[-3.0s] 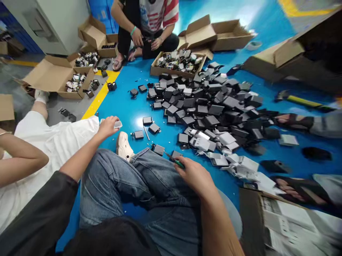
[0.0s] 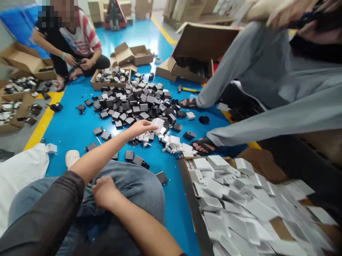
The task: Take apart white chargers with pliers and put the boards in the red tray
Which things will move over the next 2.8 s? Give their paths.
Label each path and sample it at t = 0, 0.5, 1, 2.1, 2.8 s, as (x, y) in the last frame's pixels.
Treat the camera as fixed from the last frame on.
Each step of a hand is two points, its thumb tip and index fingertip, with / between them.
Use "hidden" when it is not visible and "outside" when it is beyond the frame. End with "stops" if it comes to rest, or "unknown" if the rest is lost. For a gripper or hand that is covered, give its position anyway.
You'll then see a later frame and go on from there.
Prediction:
green-handled pliers: hidden (99, 161) (88, 171) stops
white charger with loose plug cap: (158, 125) (44, 156) (54, 161) (70, 165) (75, 165)
left hand: (156, 128)/(151, 128) (35, 155)/(53, 145) (53, 170)/(58, 153) (76, 170)/(69, 159) (76, 171)/(75, 160)

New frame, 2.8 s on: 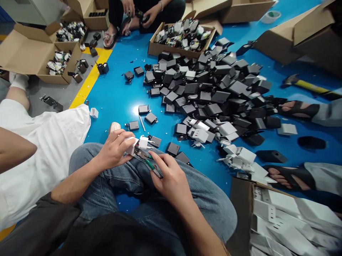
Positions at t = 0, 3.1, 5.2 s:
green-handled pliers: (146, 160) outside (165, 168)
white charger with loose plug cap: (133, 146) (157, 230) (42, 130)
left hand: (131, 152)/(137, 142) outside/(156, 217) (53, 129)/(35, 129)
right hand: (155, 168)/(149, 152) outside (160, 174)/(159, 168)

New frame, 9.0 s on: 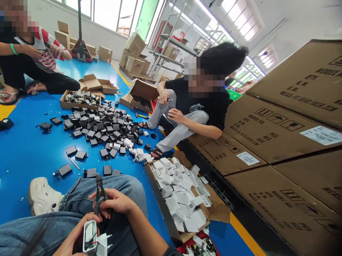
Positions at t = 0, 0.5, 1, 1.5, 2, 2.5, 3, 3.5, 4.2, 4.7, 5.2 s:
white charger with loose plug cap: hidden (91, 230) (89, 224) stops
right hand: (100, 209)/(90, 199) (100, 209)/(91, 201) (98, 204)/(90, 195) (95, 207)/(88, 193) stops

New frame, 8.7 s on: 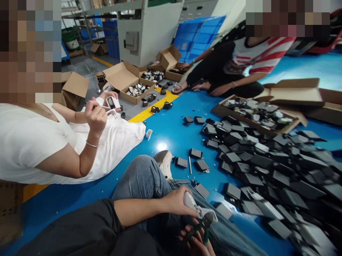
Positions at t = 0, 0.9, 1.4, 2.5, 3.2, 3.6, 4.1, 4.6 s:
green-handled pliers: (204, 225) (205, 228) (207, 204) (229, 222) (193, 224) (193, 220) (201, 226) (199, 221)
white charger with loose plug cap: (191, 203) (171, 184) (161, 207) (166, 215) (168, 205) (171, 204) (174, 205) (176, 204)
left hand: (197, 214)/(193, 193) (174, 197)/(178, 175) (155, 225)/(172, 205) (165, 236)/(179, 211) (168, 220)/(181, 198) (171, 218)/(184, 196) (173, 212)/(187, 198) (174, 205)/(188, 200)
right hand: (190, 232)/(192, 220) (192, 233)/(193, 208) (198, 208)/(193, 188) (197, 216)/(188, 197) (205, 239)/(200, 214) (205, 239)/(204, 213) (222, 247)/(210, 217) (226, 241)/(217, 223)

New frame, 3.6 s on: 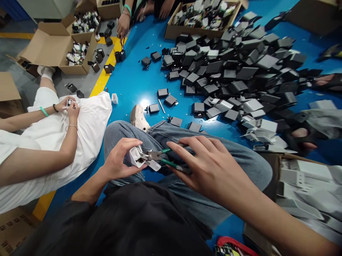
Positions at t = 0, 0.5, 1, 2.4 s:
green-handled pliers: (160, 156) (163, 158) (161, 155) (175, 166)
white charger with loose plug cap: (137, 156) (139, 155) (141, 153) (157, 163)
left hand: (144, 166)/(142, 144) (145, 160)/(142, 145) (144, 154)/(144, 145) (161, 166)/(159, 149)
right hand: (171, 164)/(167, 144) (180, 164)/(168, 146) (182, 157)/(176, 147) (180, 167)/(178, 164)

